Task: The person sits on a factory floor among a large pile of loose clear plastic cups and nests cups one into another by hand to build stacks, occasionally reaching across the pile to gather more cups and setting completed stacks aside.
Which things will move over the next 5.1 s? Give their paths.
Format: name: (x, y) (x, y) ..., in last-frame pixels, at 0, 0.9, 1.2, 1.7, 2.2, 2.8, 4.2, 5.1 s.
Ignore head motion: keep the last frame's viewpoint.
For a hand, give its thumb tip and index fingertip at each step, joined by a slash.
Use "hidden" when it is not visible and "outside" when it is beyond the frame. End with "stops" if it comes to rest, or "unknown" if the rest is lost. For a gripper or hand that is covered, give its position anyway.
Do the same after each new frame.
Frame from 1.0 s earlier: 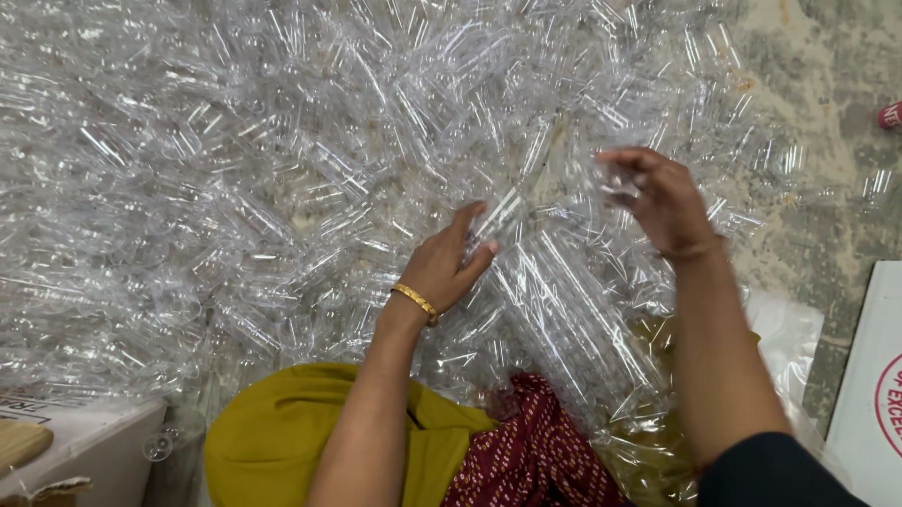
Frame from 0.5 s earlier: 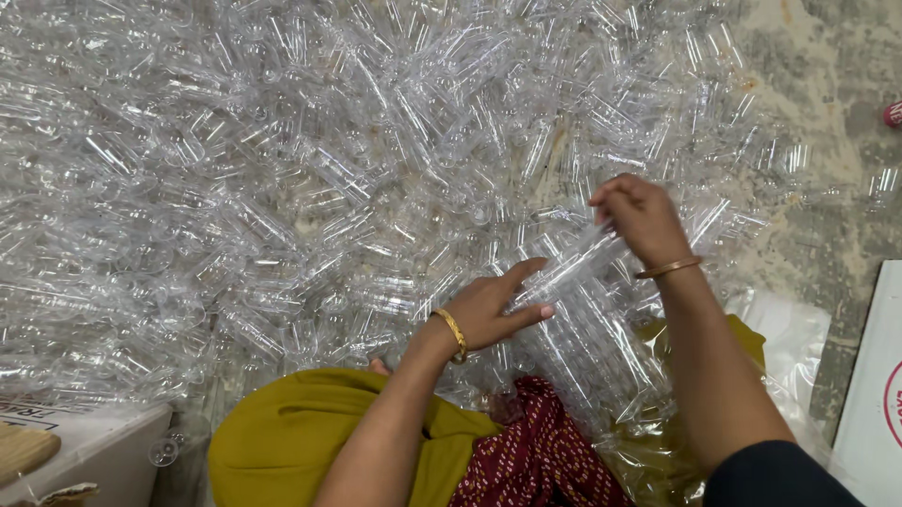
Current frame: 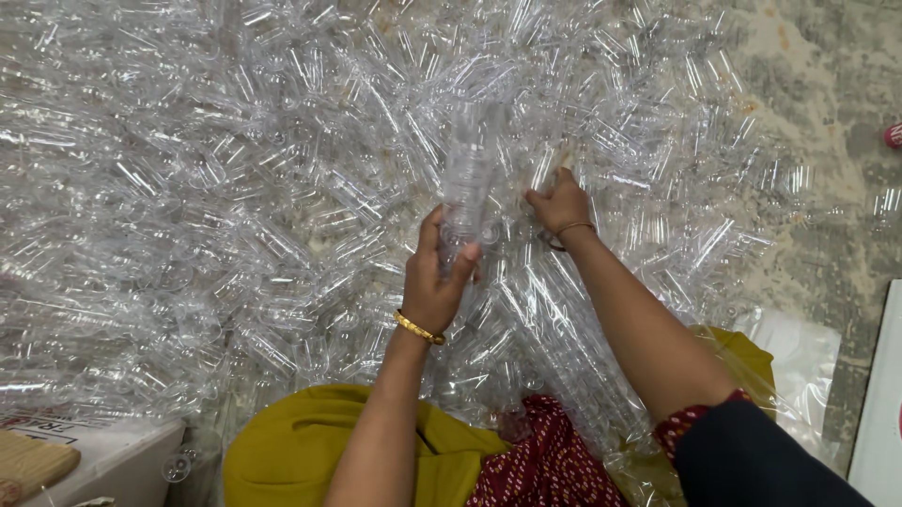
long stack of clear plastic cups: (469, 176) (408, 157) (458, 168) (472, 166) (531, 172) (545, 226) (562, 291) (466, 169)
single clear plastic cup: (548, 169) (487, 321) (502, 313) hidden hidden hidden hidden hidden
left hand: (476, 246)/(453, 205) (459, 256)/(432, 192) (506, 327)/(457, 221) (518, 336)/(472, 219) (554, 351)/(517, 229) (554, 385)/(534, 273) (493, 384)/(519, 298) (524, 297)/(481, 192)
right hand: (527, 193)/(556, 170) (493, 359)/(498, 305) (510, 354)/(511, 307) (730, 335)/(730, 301) (760, 331)/(751, 322) (557, 379)/(556, 325) (656, 222)/(643, 191) (533, 334)/(526, 291)

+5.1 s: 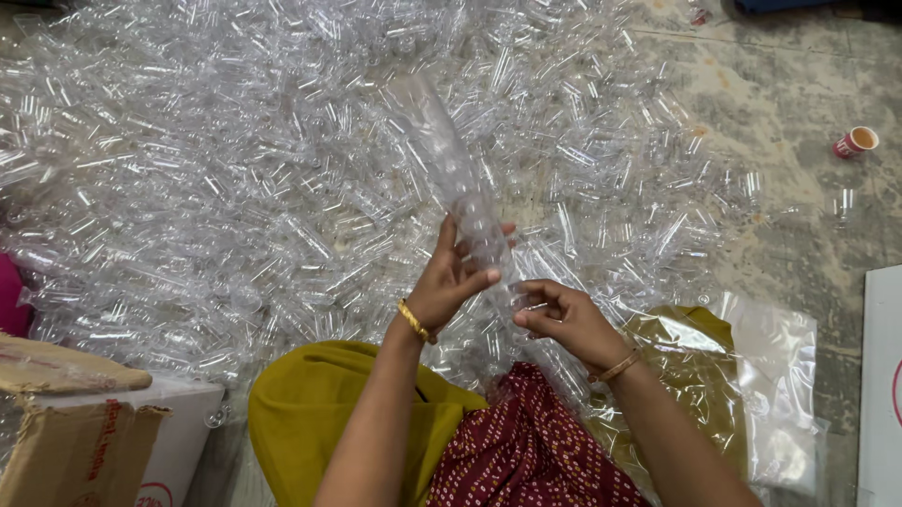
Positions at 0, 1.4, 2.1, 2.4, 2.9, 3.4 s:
long stack of clear plastic cups: (455, 180) (489, 193) (484, 183) (472, 159) (505, 180) (512, 204)
left hand: (501, 275)/(466, 196) (477, 259)/(484, 228) (485, 247)/(490, 217) (489, 247)/(493, 222) (493, 253)/(493, 208) (505, 284)/(488, 220)
right hand: (519, 321)/(517, 291) (509, 334)/(512, 304) stops

